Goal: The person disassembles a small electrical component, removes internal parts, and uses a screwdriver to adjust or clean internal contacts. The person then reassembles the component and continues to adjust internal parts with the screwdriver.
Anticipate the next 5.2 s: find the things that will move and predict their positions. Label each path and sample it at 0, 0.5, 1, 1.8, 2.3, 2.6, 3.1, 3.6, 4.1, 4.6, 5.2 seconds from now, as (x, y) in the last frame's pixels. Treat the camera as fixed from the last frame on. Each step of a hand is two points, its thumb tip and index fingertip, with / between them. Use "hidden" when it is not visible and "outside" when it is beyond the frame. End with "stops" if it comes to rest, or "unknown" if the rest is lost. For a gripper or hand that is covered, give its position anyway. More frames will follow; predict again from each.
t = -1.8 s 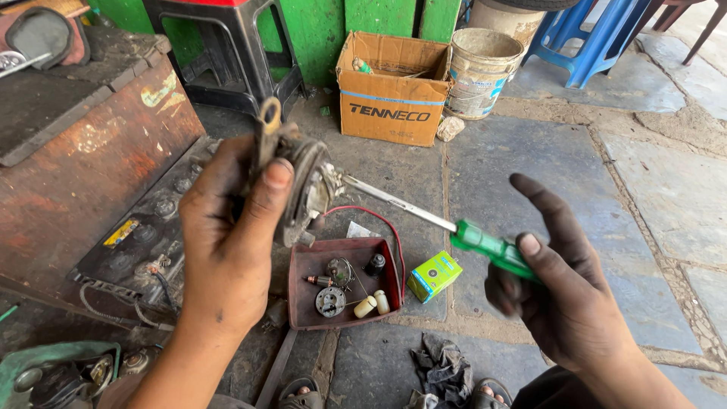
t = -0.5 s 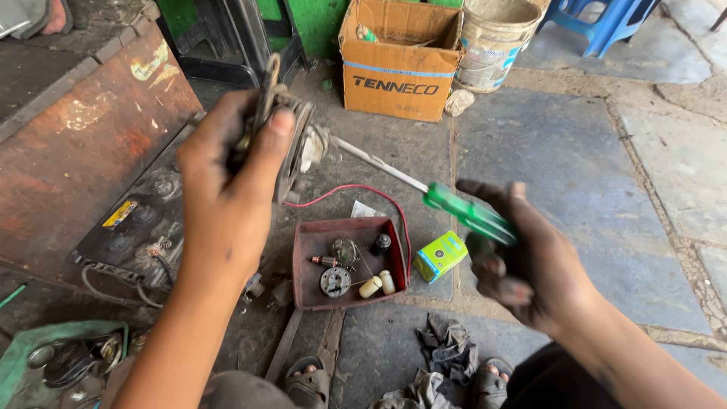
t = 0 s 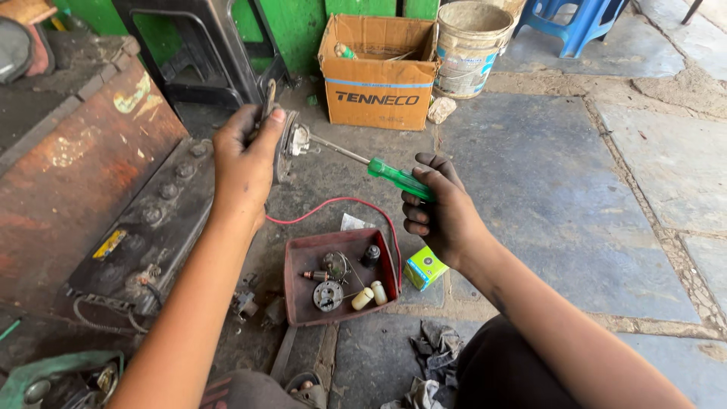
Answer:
green-handled screwdriver: (375, 166) (377, 174) (387, 167) (413, 152) (392, 149) (415, 139) (439, 135) (412, 150) (392, 152) (322, 97) (329, 101)
metal wiper motor housing: (278, 139) (274, 166) (293, 175) (299, 195) (350, 186) (350, 187) (352, 196) (342, 208) (320, 197) (263, 195) (287, 202)
white brush holder plate: (299, 140) (291, 161) (306, 192) (312, 196) (373, 178) (370, 183) (379, 198) (369, 200) (348, 191) (298, 157) (312, 161)
left hand: (279, 112)/(280, 131) (264, 141)/(272, 146) (310, 179)/(298, 165) (296, 169)/(300, 173) (335, 157)/(347, 170) (343, 161)/(346, 176) (347, 170)/(347, 187) (330, 171)/(345, 189) (302, 166)/(321, 173) (230, 166)/(268, 176) (257, 177)/(296, 192)
right hand: (418, 173)/(418, 162) (423, 174)/(412, 177) (408, 182)/(396, 185) (411, 181)/(422, 189) (357, 199)/(373, 172) (364, 195)/(380, 177) (389, 204)/(409, 186) (381, 184)/(393, 181) (363, 175)/(366, 177) (311, 142)/(311, 129) (325, 146)/(327, 130)

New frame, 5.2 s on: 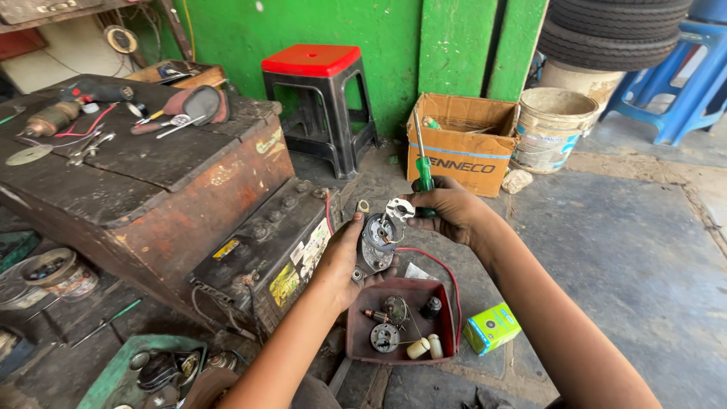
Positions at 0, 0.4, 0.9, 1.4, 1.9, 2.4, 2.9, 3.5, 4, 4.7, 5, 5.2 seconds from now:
green-handled screwdriver: (423, 162) (428, 159) (424, 164) (433, 163) (411, 171) (406, 175) (414, 180) (423, 184) (427, 182) (433, 176) (434, 173) (436, 170)
metal wiper motor housing: (376, 239) (378, 244) (372, 240) (368, 232) (361, 237) (372, 236) (379, 241) (389, 237) (391, 231) (385, 234) stops
white brush holder plate: (400, 209) (407, 216) (401, 217) (391, 219) (388, 222) (404, 234) (409, 239) (417, 241) (423, 239) (427, 227) (428, 222) (431, 222)
left hand: (357, 214)/(384, 231) (366, 215)/(378, 227) (356, 216)/(369, 223) (350, 211)/(367, 219) (349, 215)/(361, 218) (370, 216)/(373, 219) (372, 216)/(378, 223) (385, 211)/(388, 234) (381, 206)/(379, 215) (368, 205)/(373, 201) (362, 202)/(366, 201) (362, 204)/(365, 203)
right hand: (414, 198)/(416, 186) (407, 203)/(420, 182) (403, 202)/(417, 190) (404, 195)/(417, 189) (385, 207)/(396, 203) (389, 224)/(399, 206) (392, 224)/(412, 217) (403, 226)/(420, 212) (413, 227)/(422, 210) (418, 213)/(426, 205) (420, 204)/(427, 200) (422, 203)/(429, 200)

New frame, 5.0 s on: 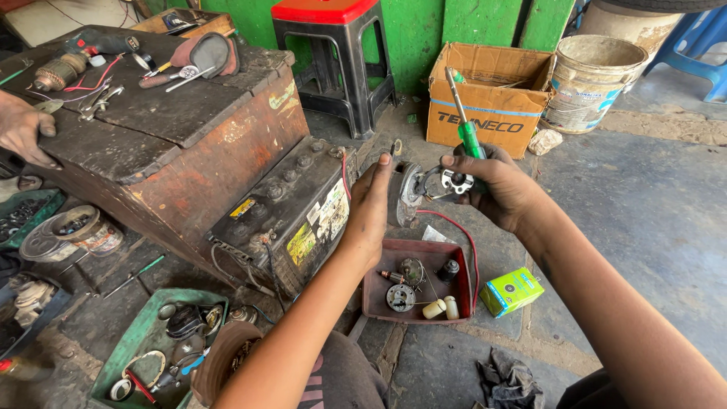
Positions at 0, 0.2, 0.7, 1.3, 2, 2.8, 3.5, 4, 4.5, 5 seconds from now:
green-handled screwdriver: (466, 127) (468, 124) (465, 131) (479, 129) (456, 140) (453, 144) (478, 131) (480, 134) (489, 130) (454, 136)
metal wiper motor housing: (406, 193) (408, 196) (406, 198) (385, 192) (375, 201) (411, 201) (400, 196) (383, 187) (384, 179) (390, 187)
white brush holder plate: (457, 181) (460, 181) (455, 182) (438, 174) (417, 191) (431, 197) (445, 203) (426, 183) (426, 170) (426, 185)
left hand: (386, 159)/(389, 159) (386, 161)/(387, 161) (393, 168)/(399, 177) (356, 157)/(385, 161) (337, 159)/(379, 167) (394, 164)/(411, 181) (375, 168)/(393, 182) (351, 163)/(366, 157) (359, 164)/(367, 149) (359, 164)/(390, 159)
right hand: (449, 161)/(456, 157) (451, 160)/(458, 157) (455, 188)/(461, 166) (460, 180)/(472, 166) (445, 191)/(454, 180) (426, 198)/(434, 179) (461, 194)/(481, 177) (469, 188)/(455, 169) (469, 180)/(462, 167) (431, 187)/(441, 175)

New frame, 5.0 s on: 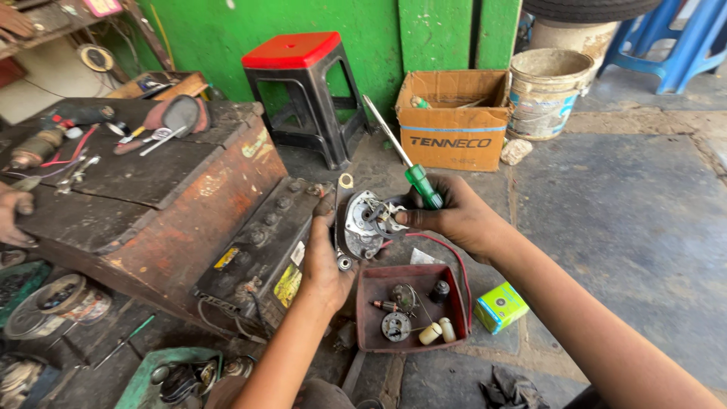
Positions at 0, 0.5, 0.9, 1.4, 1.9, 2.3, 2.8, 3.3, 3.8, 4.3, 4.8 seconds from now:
green-handled screwdriver: (412, 169) (410, 162) (420, 155) (440, 145) (433, 163) (446, 190) (467, 223) (472, 259) (472, 251) (502, 211) (516, 215)
metal wiper motor housing: (360, 224) (359, 220) (365, 218) (367, 209) (339, 209) (342, 212) (377, 202) (381, 193) (370, 208) (382, 211) (458, 226)
white brush holder plate: (394, 217) (399, 201) (408, 199) (417, 194) (375, 184) (361, 190) (381, 235) (401, 279) (421, 324) stops
left hand: (328, 207)/(357, 197) (327, 204)/(360, 197) (334, 204)/(362, 195) (343, 199)/(315, 183) (317, 199)/(331, 190) (337, 198)/(337, 192) (378, 225)/(348, 183) (380, 221)/(339, 181) (362, 225)/(340, 197) (382, 228)/(354, 178) (444, 263)/(444, 225)
right hand: (397, 220)/(407, 207) (396, 202)/(419, 190) (401, 202)/(421, 194) (419, 195)/(431, 183) (417, 208)/(433, 203) (434, 239)/(439, 236) (455, 263)/(466, 271) (480, 277)/(486, 284) (489, 278)/(491, 267) (490, 230)/(483, 244) (464, 254)/(474, 233)

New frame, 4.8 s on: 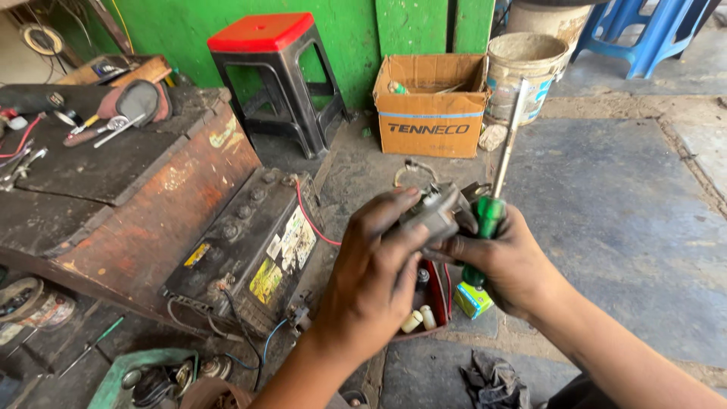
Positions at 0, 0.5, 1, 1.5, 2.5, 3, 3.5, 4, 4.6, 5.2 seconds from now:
green-handled screwdriver: (493, 201) (500, 200) (627, 224) (594, 307) (444, 267) (448, 265) (467, 303) (464, 278) (450, 245) (453, 219)
metal wiper motor housing: (434, 215) (436, 235) (417, 217) (425, 213) (382, 218) (385, 218) (388, 234) (378, 227) (356, 200) (352, 199)
left hand: (420, 254)/(417, 215) (443, 275)/(435, 227) (412, 211)/(425, 212) (399, 193)/(427, 199) (350, 198)/(390, 212) (358, 199)/(397, 217) (376, 221)/(397, 230) (363, 209)/(384, 213) (333, 187)/(353, 189) (327, 188)/(350, 190)
right hand: (442, 242)/(451, 221) (458, 256)/(451, 233) (580, 244)/(604, 259) (584, 339)/(580, 290) (480, 312)/(453, 281) (482, 305)/(454, 273) (481, 315)/(446, 284) (502, 307)/(473, 260) (470, 277)/(464, 249) (504, 219)/(509, 203)

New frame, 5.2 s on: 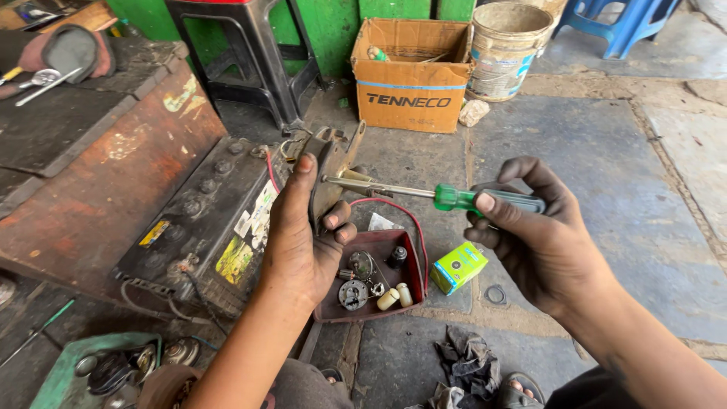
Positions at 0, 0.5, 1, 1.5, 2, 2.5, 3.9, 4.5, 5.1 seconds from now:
green-handled screwdriver: (438, 197) (413, 183) (407, 178) (399, 189) (387, 182) (388, 175) stops
metal wiper motor housing: (328, 174) (318, 172) (315, 175) (311, 170) (310, 162) stops
left hand: (300, 160)/(326, 163) (291, 154)/(312, 160) (296, 156)/(311, 164) (309, 152)/(311, 164) (304, 142)/(306, 159) (303, 145)/(310, 160) (295, 142)/(309, 158) stops
right hand: (492, 198)/(497, 180) (473, 182)/(462, 178) (473, 160)/(446, 153) (462, 170)/(441, 170) (443, 160)/(428, 164) (443, 154)/(426, 160) (446, 146)/(410, 157) (436, 161)/(425, 156) (446, 169)/(429, 158)

